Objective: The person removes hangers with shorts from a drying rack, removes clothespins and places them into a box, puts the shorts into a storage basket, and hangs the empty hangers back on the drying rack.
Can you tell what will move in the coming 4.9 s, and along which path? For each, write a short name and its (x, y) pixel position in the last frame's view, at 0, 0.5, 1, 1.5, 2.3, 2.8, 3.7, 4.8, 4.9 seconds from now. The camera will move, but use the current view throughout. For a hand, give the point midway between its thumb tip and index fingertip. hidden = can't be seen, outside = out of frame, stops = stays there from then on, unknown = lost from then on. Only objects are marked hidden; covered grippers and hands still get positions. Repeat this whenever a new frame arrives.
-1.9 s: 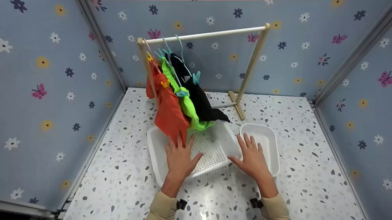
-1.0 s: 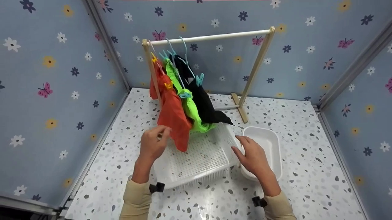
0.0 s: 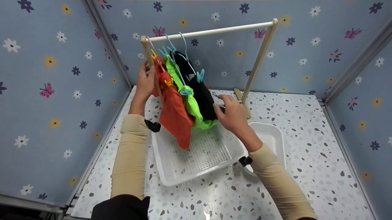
black shorts with white drawstring: (201, 95) (199, 93) (198, 87) (216, 89) (247, 107) (262, 118) (234, 125) (200, 138) (198, 138)
light teal wire hanger: (188, 63) (188, 64) (191, 63) (213, 59) (241, 72) (254, 87) (221, 102) (191, 114) (189, 113)
teal clothespin: (200, 76) (200, 77) (206, 72) (235, 63) (278, 72) (301, 84) (264, 93) (227, 99) (225, 98)
teal clothespin: (171, 49) (171, 50) (173, 51) (188, 44) (204, 55) (205, 76) (170, 100) (143, 123) (140, 123)
left hand: (148, 60) (150, 63) (151, 64) (152, 64) (151, 64) (151, 64) (138, 76) (146, 123) (144, 123)
right hand: (211, 98) (201, 90) (206, 85) (232, 79) (274, 89) (294, 96) (260, 101) (225, 107) (224, 106)

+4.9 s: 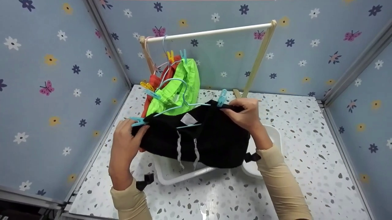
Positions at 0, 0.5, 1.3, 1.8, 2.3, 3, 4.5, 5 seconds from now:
black shorts with white drawstring: (195, 137) (184, 130) (192, 141) (193, 148) (194, 149) stops
light teal wire hanger: (186, 112) (177, 105) (197, 118) (200, 130) (201, 132) (202, 133) stops
teal clothespin: (222, 98) (212, 86) (226, 106) (228, 123) (228, 124) (228, 127) (254, 130) (256, 131)
teal clothespin: (138, 122) (125, 118) (153, 126) (161, 131) (162, 134) (162, 137) (162, 139) (162, 140)
left hand: (141, 122) (129, 116) (152, 125) (160, 130) (161, 135) (162, 136) (161, 139) (160, 140)
right hand: (221, 106) (211, 95) (220, 112) (220, 122) (224, 121) (224, 122) (250, 126) (254, 128)

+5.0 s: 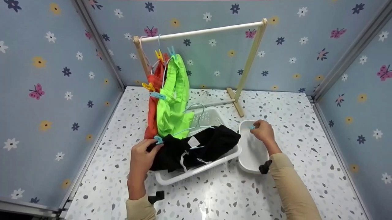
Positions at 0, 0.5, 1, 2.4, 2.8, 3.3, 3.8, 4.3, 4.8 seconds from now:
black shorts with white drawstring: (194, 150) (194, 150) (193, 149) (185, 144) (189, 149) (191, 153) stops
light teal wire hanger: (197, 134) (197, 133) (197, 133) (191, 119) (200, 120) (211, 121) (213, 124) (215, 126) (214, 128)
teal clothespin: (159, 140) (158, 140) (158, 139) (163, 130) (179, 133) (188, 137) (190, 140) (191, 141) (194, 139)
left hand: (157, 140) (157, 140) (155, 140) (154, 129) (168, 132) (177, 135) (179, 137) (182, 141) (182, 144)
right hand: (248, 125) (247, 125) (248, 125) (222, 108) (201, 123) (192, 132) (187, 136) (189, 135) (193, 129)

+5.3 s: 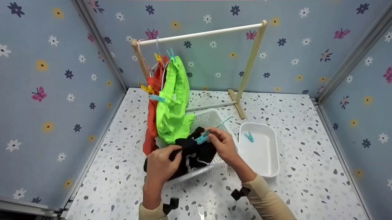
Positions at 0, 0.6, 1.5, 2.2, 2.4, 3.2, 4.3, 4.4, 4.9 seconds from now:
light teal wire hanger: (211, 129) (209, 128) (207, 128) (207, 129) (206, 128) (202, 128) (192, 126) stops
teal clothespin: (202, 139) (233, 144) (254, 137) stops
left hand: (177, 146) (175, 146) (174, 145) (175, 146) (174, 146) (171, 146) (169, 144) (170, 143) (174, 135)
right hand: (202, 130) (231, 134) (250, 125) (246, 127) (245, 127) (246, 120) (224, 124) (222, 125) (216, 132)

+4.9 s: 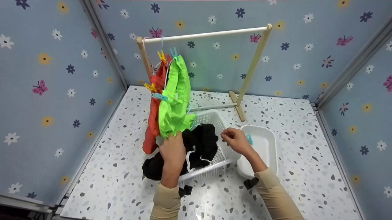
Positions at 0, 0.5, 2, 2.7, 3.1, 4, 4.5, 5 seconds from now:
black shorts with white drawstring: (191, 151) (194, 149) (188, 151) (189, 150) (188, 150) (188, 151) (197, 148) (199, 145)
light teal wire hanger: (192, 126) (193, 125) (188, 134) (184, 132) (184, 128) (194, 131) (212, 127) (212, 124)
left hand: (175, 134) (182, 132) (168, 131) (163, 130) (163, 129) (175, 130) (193, 120) (195, 115)
right hand: (216, 133) (217, 135) (221, 121) (229, 121) (222, 124) (217, 122) (238, 120) (252, 124)

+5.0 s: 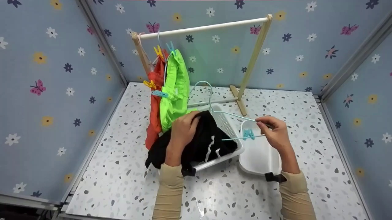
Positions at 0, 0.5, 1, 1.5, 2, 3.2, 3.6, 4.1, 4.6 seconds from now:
black shorts with white drawstring: (199, 142) (206, 141) (213, 138) (209, 141) stops
light teal wire hanger: (213, 120) (221, 119) (231, 117) (242, 115) (243, 115) (259, 110) (260, 108) (261, 105) (264, 97)
left hand: (195, 112) (205, 110) (216, 108) (207, 113) (200, 114) (192, 117) (197, 127) (200, 136) (202, 141)
right hand: (253, 119) (267, 118) (285, 118) (293, 118) (296, 119) (308, 122) (308, 122) (305, 122) (299, 118)

